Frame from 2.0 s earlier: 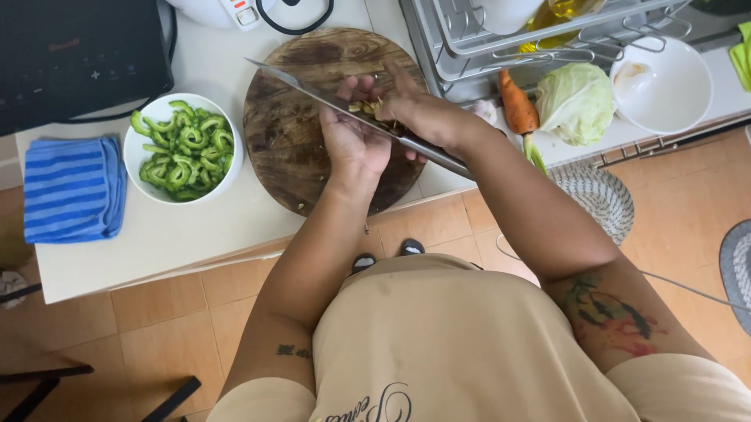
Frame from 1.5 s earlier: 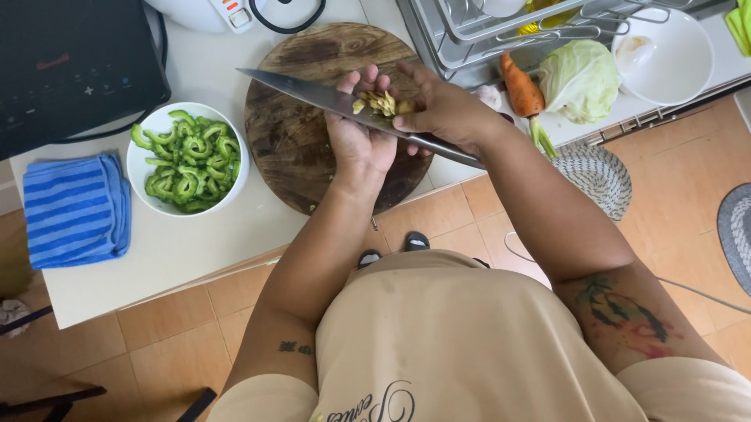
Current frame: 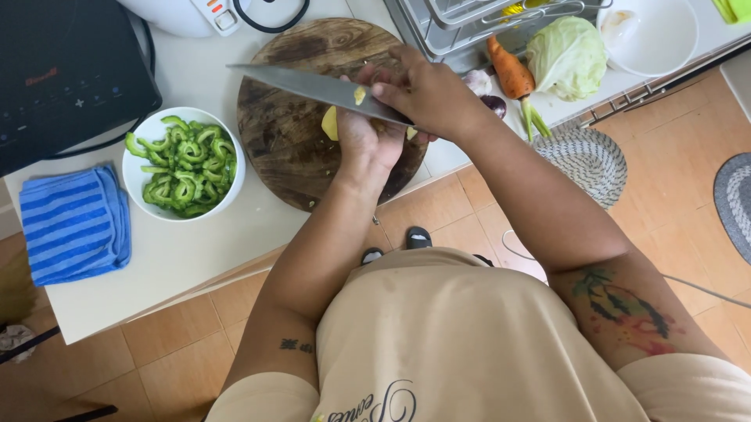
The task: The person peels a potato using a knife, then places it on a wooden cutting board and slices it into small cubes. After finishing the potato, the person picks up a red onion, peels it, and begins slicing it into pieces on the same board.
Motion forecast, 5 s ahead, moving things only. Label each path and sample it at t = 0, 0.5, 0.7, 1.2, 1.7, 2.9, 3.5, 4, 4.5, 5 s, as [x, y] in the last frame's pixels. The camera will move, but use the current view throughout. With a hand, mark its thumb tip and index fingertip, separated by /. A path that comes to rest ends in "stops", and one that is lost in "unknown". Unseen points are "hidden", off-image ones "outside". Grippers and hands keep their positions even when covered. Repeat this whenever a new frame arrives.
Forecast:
large steel kitchen knife: [352, 97] [348, 101] [353, 100] [355, 108] [368, 98] [474, 126] [451, 139] [438, 127] [457, 120] [462, 120]
left hand: [339, 80]/[370, 72] [347, 85]/[378, 79] [346, 84]/[378, 79] [347, 83]/[380, 81] [361, 78]/[376, 82] [423, 125]/[405, 110] [419, 127]/[417, 121] [422, 136]/[423, 132] [418, 161]/[423, 140] [425, 164]/[420, 155]
right hand: [378, 90]/[394, 51] [357, 115]/[394, 54] [379, 90]/[401, 52] [370, 103]/[402, 67] [391, 94]/[420, 75] [466, 147]/[484, 131] [460, 157]/[469, 146] [444, 158]/[446, 150] [450, 152]/[454, 147] [452, 149]/[456, 146]

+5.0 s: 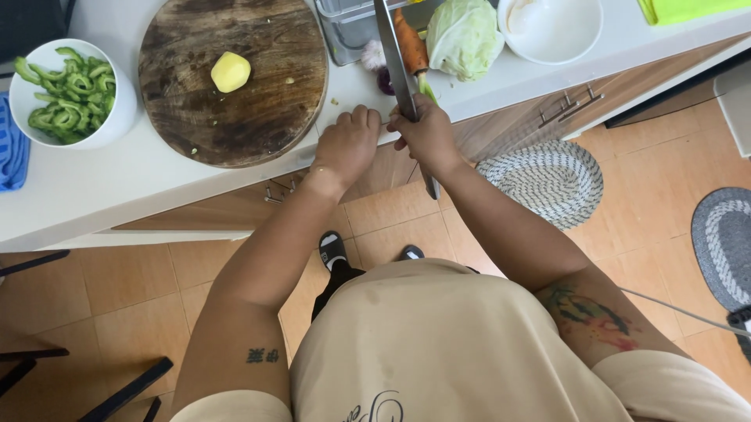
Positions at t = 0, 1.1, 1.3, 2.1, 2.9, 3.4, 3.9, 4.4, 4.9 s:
large steel kitchen knife: [402, 89] [390, 77] [399, 74] [699, 6] outside outside [467, 59] [417, 88] [398, 102]
left hand: [371, 134]/[366, 124] [369, 117]/[364, 110] [376, 117]/[370, 111] [673, 29]/[668, 44] outside outside [364, 98]/[372, 81] [332, 109]/[355, 71] [250, 98]/[212, 50]
right hand: [392, 117]/[397, 115] [385, 113]/[392, 114] [392, 114]/[400, 115] [684, 31]/[687, 39] [697, 21]/[686, 25] outside/[628, 19] [467, 97]/[454, 106] [414, 122]/[413, 128] [396, 133]/[397, 136]

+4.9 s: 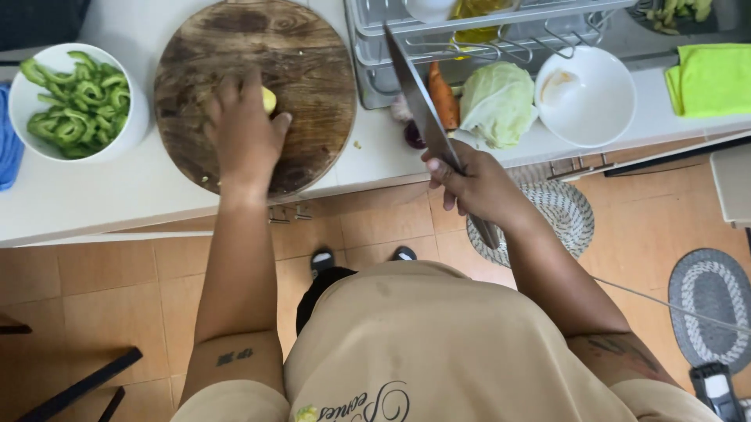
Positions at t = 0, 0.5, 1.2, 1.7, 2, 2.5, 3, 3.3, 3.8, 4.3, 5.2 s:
large steel kitchen knife: [432, 129] [382, 120] [352, 106] [348, 112] [339, 106] [352, 123] [360, 120] [369, 116] [405, 153] [400, 101] [382, 110]
peeled yellow potato: [266, 101] [326, 122] [332, 120] [330, 121] [331, 122] [309, 120] [297, 114] [289, 110] [273, 102] stops
cut yellow potato pieces: hidden hidden hidden hidden hidden [357, 110] [355, 99] [362, 97] [324, 86] [341, 88] [356, 113]
left hand: [287, 117]/[255, 71] [335, 139]/[331, 107] [350, 132]/[333, 111] [347, 131]/[334, 111] [350, 136]/[337, 111] [329, 128]/[312, 101] [356, 99]/[368, 72] [365, 100]/[367, 93] [322, 69]/[320, 70] [337, 86]/[333, 86] [358, 134]/[348, 109]
right hand: [430, 159]/[428, 160] [380, 155]/[387, 146] [370, 140]/[382, 118] [377, 145]/[385, 136] [379, 149]/[380, 134] [372, 155]/[377, 134] [374, 140]/[372, 107] [385, 138]/[380, 101] [442, 177]/[443, 160] [405, 124]/[413, 121] [393, 146]/[398, 114]

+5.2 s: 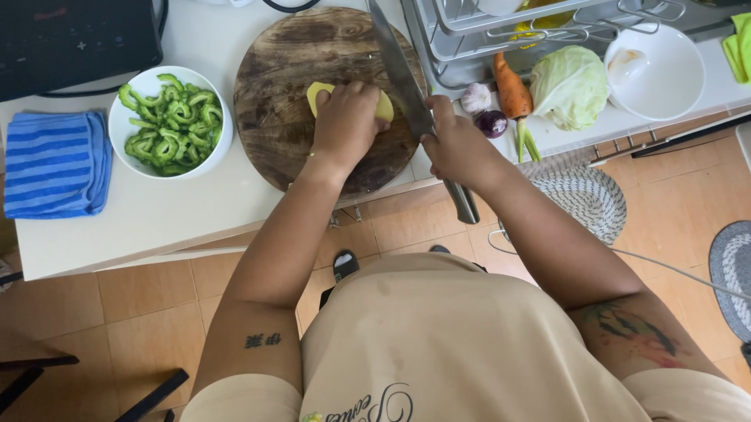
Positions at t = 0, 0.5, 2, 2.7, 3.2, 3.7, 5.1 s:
large steel kitchen knife: [413, 103] [402, 111] [382, 99] [380, 101] [377, 100] [386, 107] [389, 117]
cut yellow potato pieces: [383, 107] [383, 109] [373, 107] [377, 95] [379, 96] [383, 86] [386, 89]
left hand: [386, 129]/[376, 102] [381, 122]/[373, 115] [369, 117]/[370, 114] [369, 119]/[372, 122] [367, 120]/[371, 122] [366, 107]/[373, 100] [384, 122]/[393, 106]
right hand: [425, 141]/[430, 107] [426, 159]/[425, 109] [411, 150]/[406, 99] [416, 147]/[402, 97] [410, 140]/[398, 94] [411, 140]/[400, 96] [428, 143]/[398, 111]

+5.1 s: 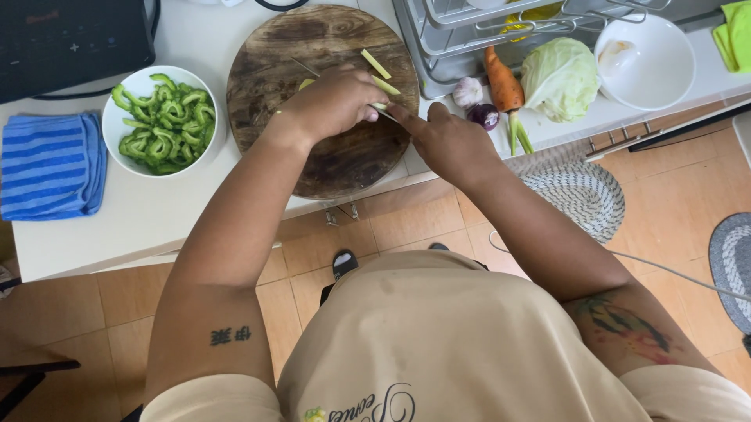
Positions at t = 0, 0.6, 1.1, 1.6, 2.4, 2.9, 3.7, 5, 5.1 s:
large steel kitchen knife: [383, 113] [412, 80] [404, 89] [403, 85] [402, 87] [378, 86] [411, 69] [407, 80] [406, 84]
left hand: [377, 118]/[387, 102] [359, 88]/[360, 92] [344, 94]/[347, 87] [353, 98]/[353, 81] [364, 93]/[358, 79] [356, 87]/[353, 83] [366, 77]/[379, 51] [379, 80]/[379, 78] [381, 80]/[381, 78]
right hand: [422, 139]/[391, 107] [422, 115]/[423, 71] [415, 126]/[415, 89] [415, 125]/[412, 98] [412, 124]/[416, 102] [404, 136]/[407, 100] [427, 108]/[436, 64] [427, 125]/[435, 82] [425, 129]/[432, 83]

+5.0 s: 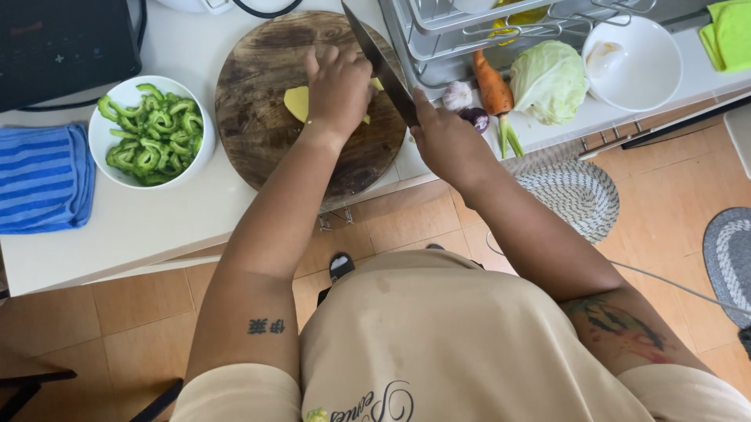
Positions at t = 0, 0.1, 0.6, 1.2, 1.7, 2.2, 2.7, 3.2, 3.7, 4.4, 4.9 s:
large steel kitchen knife: [394, 87] [393, 91] [388, 74] [376, 122] [385, 132] [400, 104] [398, 103] [402, 101] [379, 117] [376, 86] [363, 113]
cut yellow potato pieces: [375, 84] [376, 86] [358, 89] [358, 89] [358, 89] [358, 89] [358, 89] [364, 84] [371, 80] stops
left hand: [367, 87]/[367, 86] [369, 87]/[369, 85] [346, 96]/[354, 79] [356, 123]/[351, 121] [355, 120]/[350, 116] [323, 75]/[322, 85] [333, 80]/[340, 53] [350, 80]/[360, 57] [346, 118]/[342, 122] [336, 77]/[337, 83] [308, 115]/[302, 102]
right hand: [416, 131]/[422, 88] [414, 135]/[420, 89] [406, 117]/[413, 65] [406, 169]/[403, 121] [418, 182]/[417, 136] [426, 154]/[429, 105] [423, 153]/[427, 106] [424, 149]/[429, 102] [411, 164]/[410, 120] [395, 122]/[400, 76] [388, 150]/[386, 111]

